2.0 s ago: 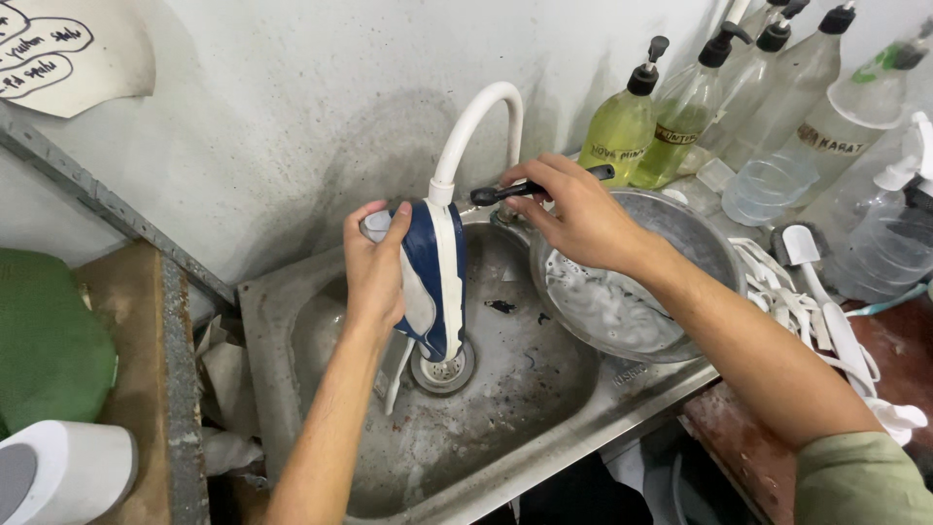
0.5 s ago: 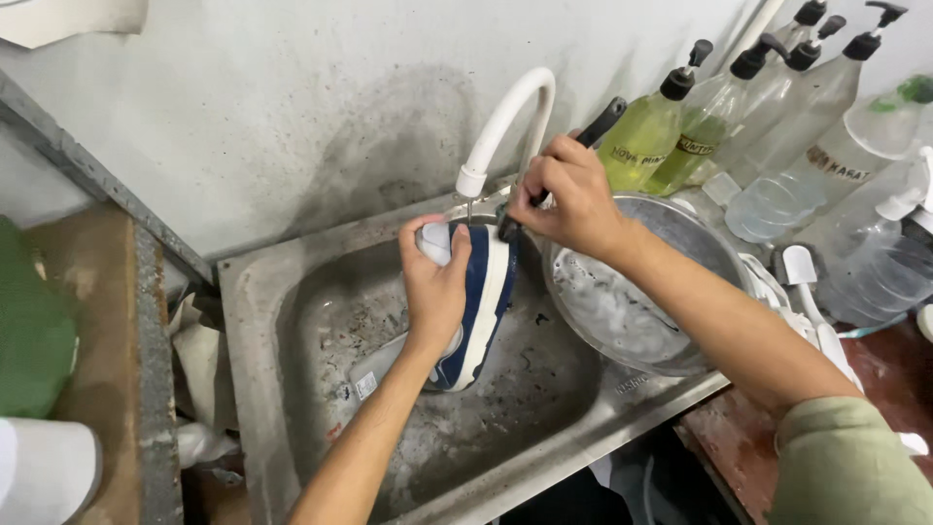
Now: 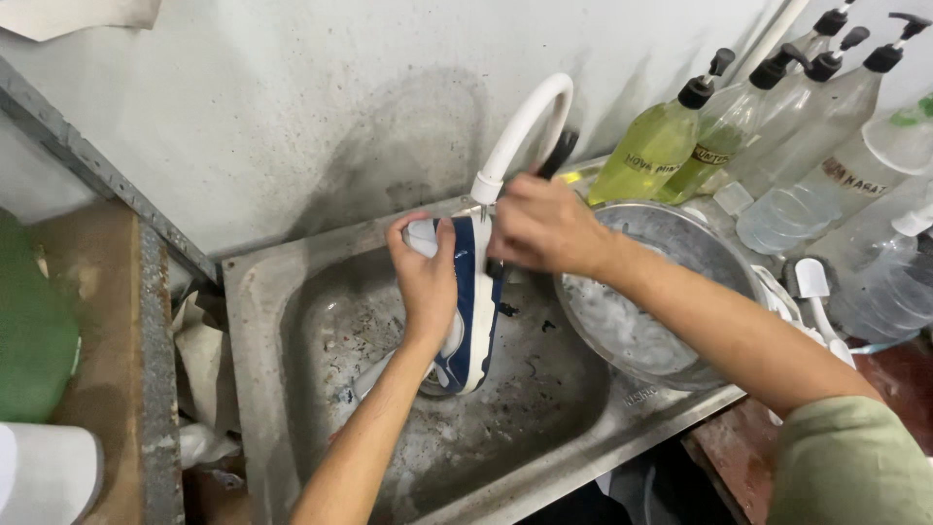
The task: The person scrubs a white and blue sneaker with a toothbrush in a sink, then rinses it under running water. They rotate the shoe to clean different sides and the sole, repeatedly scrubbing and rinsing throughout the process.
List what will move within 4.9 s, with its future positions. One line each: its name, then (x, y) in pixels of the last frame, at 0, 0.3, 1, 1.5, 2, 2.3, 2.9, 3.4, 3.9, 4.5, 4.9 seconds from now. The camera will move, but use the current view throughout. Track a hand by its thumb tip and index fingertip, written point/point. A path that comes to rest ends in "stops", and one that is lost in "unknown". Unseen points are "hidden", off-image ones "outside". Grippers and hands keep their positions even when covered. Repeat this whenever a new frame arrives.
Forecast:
white and blue sneaker: (465, 306) (456, 306) (437, 304) (428, 299) (451, 349) (447, 351) (449, 357) (443, 359) (443, 361) (444, 340) (449, 267)
black scrubbing toothbrush: (532, 201) (519, 224) (493, 270) (516, 234) (529, 259) (514, 278) (501, 342) (504, 348) (498, 363) (519, 293) (573, 188)
left hand: (449, 228)/(426, 225) (431, 225)/(409, 223) (408, 226)/(388, 227) (432, 244)/(396, 236) (442, 259)/(434, 268) (432, 271)/(429, 283) (440, 267)/(430, 279) (426, 271)/(421, 289) (430, 272)/(428, 290) (433, 259)/(421, 276) (429, 182)/(401, 199)
right hand: (486, 238)/(509, 246) (475, 255)/(499, 264) (459, 300)/(478, 302) (477, 287)/(484, 267) (487, 337)/(486, 324) (480, 375)/(472, 361) (478, 404)/(468, 390) (482, 411)/(473, 396) (479, 415)/(468, 400) (491, 369)/(488, 354) (519, 245)/(525, 233)

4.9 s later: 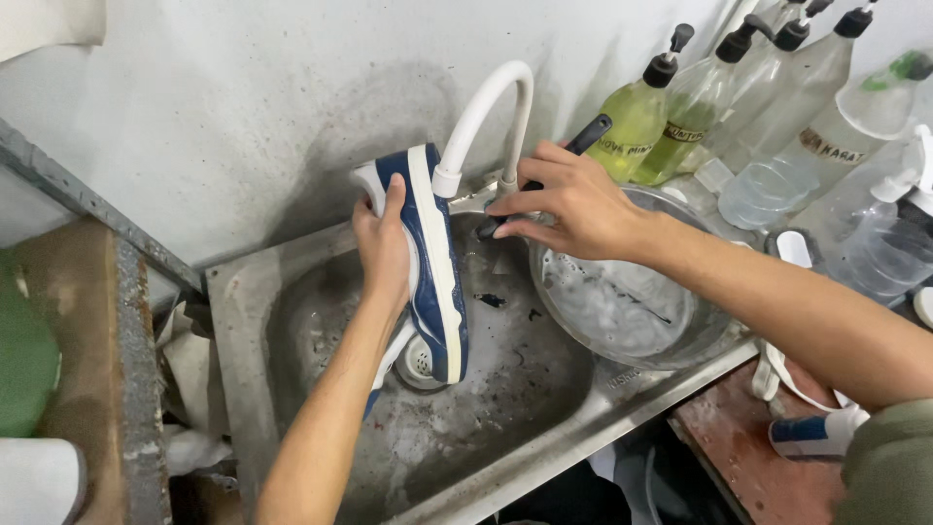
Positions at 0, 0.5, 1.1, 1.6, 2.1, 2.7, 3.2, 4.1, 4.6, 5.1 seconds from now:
white and blue sneaker: (430, 262) (432, 256) (434, 253) (437, 252) (428, 254) (418, 241) (407, 251) (426, 251) (431, 250) (426, 235)
black scrubbing toothbrush: (544, 176) (530, 171) (525, 171) (526, 172) (514, 174) (486, 240) (470, 231) (482, 231) (486, 229) (516, 218)
left hand: (402, 179)/(380, 197) (415, 167)/(389, 179) (420, 167)/(389, 176) (420, 157)/(388, 165) (423, 157)/(384, 160) (416, 158)/(375, 163) (377, 166)/(335, 182) (403, 167)/(349, 174) (409, 164)/(355, 173) (405, 148)/(358, 157)
right hand: (494, 236)/(499, 224) (478, 229)/(483, 212) (468, 264)/(464, 248) (471, 258)/(471, 239) (464, 254)/(459, 239) (450, 283)/(447, 270) (449, 271)/(457, 239) (451, 264)/(463, 257) (460, 264)/(474, 249) (473, 263)/(474, 255)

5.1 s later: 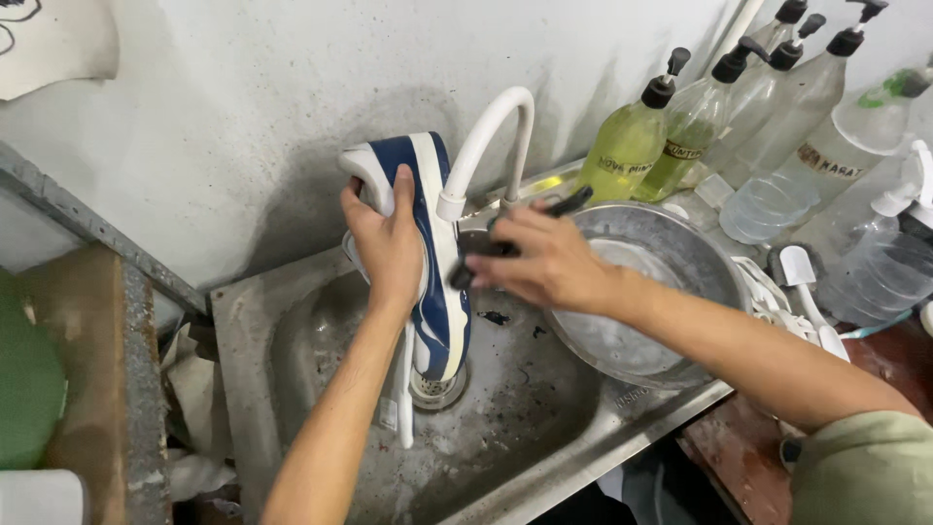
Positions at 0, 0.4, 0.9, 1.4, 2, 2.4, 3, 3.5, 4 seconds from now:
white and blue sneaker: (430, 255) (429, 250) (393, 265) (369, 275) (404, 238) (406, 227) (383, 249) (344, 253) (348, 246)
black scrubbing toothbrush: (519, 238) (509, 252) (487, 243) (440, 251) (464, 263) (482, 256) (525, 223) (510, 231) (522, 220)
left hand: (409, 171)/(361, 179) (414, 175)/(367, 181) (368, 189)/(323, 194) (329, 191)/(282, 198) (358, 157)/(310, 181) (448, 262)/(441, 249) (460, 285)/(439, 252) (408, 249)/(383, 219) (440, 249)/(408, 219)
right hand: (477, 283)/(478, 274) (469, 294)/(475, 289) (468, 276)/(463, 254) (420, 223)/(419, 251) (433, 272)/(425, 278) (466, 216)/(430, 242) (512, 217)/(502, 251) (499, 237)/(498, 233) (515, 239)/(512, 230)

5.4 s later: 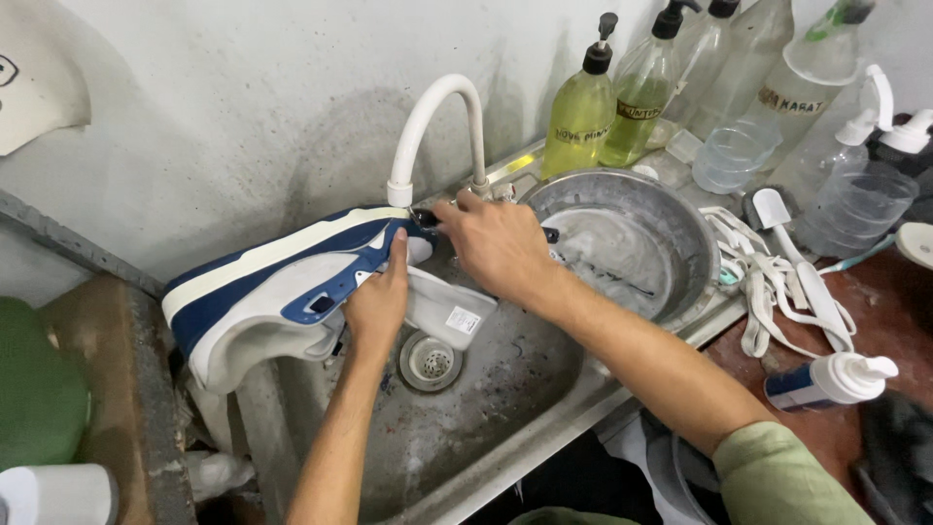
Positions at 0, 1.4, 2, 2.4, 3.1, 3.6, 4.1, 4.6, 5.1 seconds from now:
white and blue sneaker: (292, 287) (306, 282) (311, 277) (293, 289) (288, 297) (297, 306) (287, 313) (307, 303) (296, 303)
black scrubbing toothbrush: (484, 226) (464, 197) (451, 198) (474, 216) (467, 224) (479, 238) (502, 245) (515, 240) (509, 242)
left hand: (403, 237)/(366, 226) (411, 245)/(368, 222) (385, 241)/(353, 231) (374, 238)/(342, 230) (373, 235)/(338, 230) (381, 249)/(348, 243) (378, 248)/(346, 238) (387, 254)/(354, 242) (364, 243)/(328, 246)
right hand: (445, 227)/(443, 225) (445, 216)/(452, 219) (426, 223)/(428, 215) (428, 220)/(430, 209) (426, 225)/(426, 211) (437, 237)/(439, 228) (459, 250)/(460, 246) (463, 243)/(461, 234) (469, 243)/(469, 233)

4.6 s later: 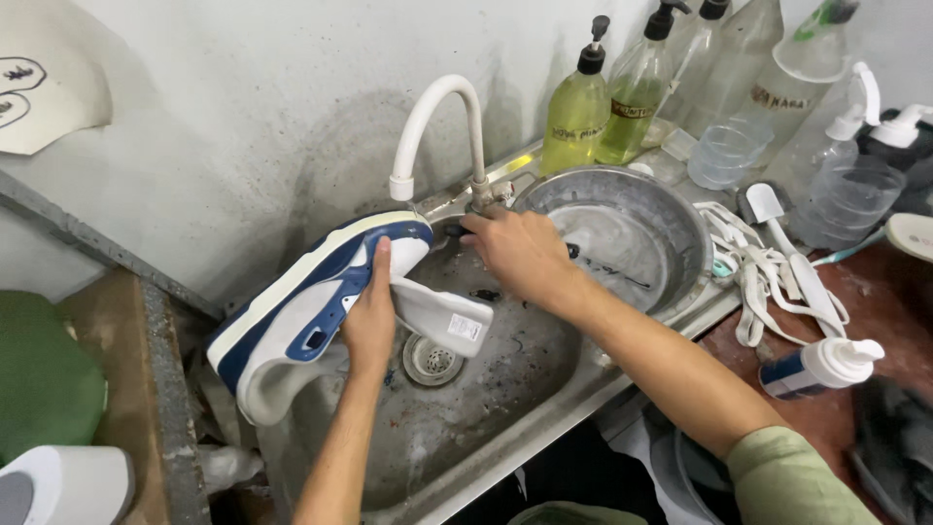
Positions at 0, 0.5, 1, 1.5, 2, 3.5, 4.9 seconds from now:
white and blue sneaker: (311, 302) (301, 301) (308, 306) (372, 294) (391, 306) (394, 288) (411, 270)
black scrubbing toothbrush: (510, 239) (505, 241) (484, 239) (501, 225) (494, 202) (437, 219) (460, 174)
left hand: (387, 254)/(355, 244) (364, 242)/(330, 248) (379, 252)/(345, 252) (366, 251)/(388, 268) (369, 260)/(377, 257) (251, 238)/(273, 234) (385, 207)/(418, 206)
right hand: (460, 243)/(458, 234) (466, 242)/(466, 234) (442, 236)/(438, 222) (457, 234)/(448, 224) (473, 211)/(466, 204) (413, 286)/(409, 220) (420, 195)/(449, 204)

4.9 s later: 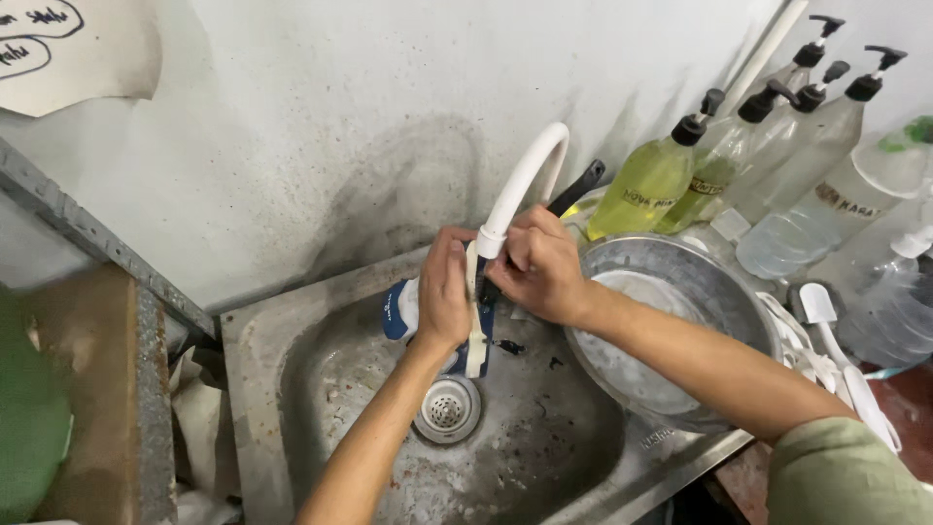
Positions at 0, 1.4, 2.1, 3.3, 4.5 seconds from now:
white and blue sneaker: (464, 321) (471, 325) (466, 326) (463, 331) (472, 344)
black scrubbing toothbrush: (542, 227) (565, 243) (551, 230) (532, 260) (570, 219)
left hand: (450, 247)/(481, 250) (468, 259)/(487, 275) (469, 259)/(491, 275) (451, 269)/(480, 266) (463, 253)/(475, 251)
right hand: (491, 241)/(524, 258) (501, 289)/(520, 304) (493, 297)/(511, 303) (492, 307)/(503, 300) (497, 277)/(508, 264)

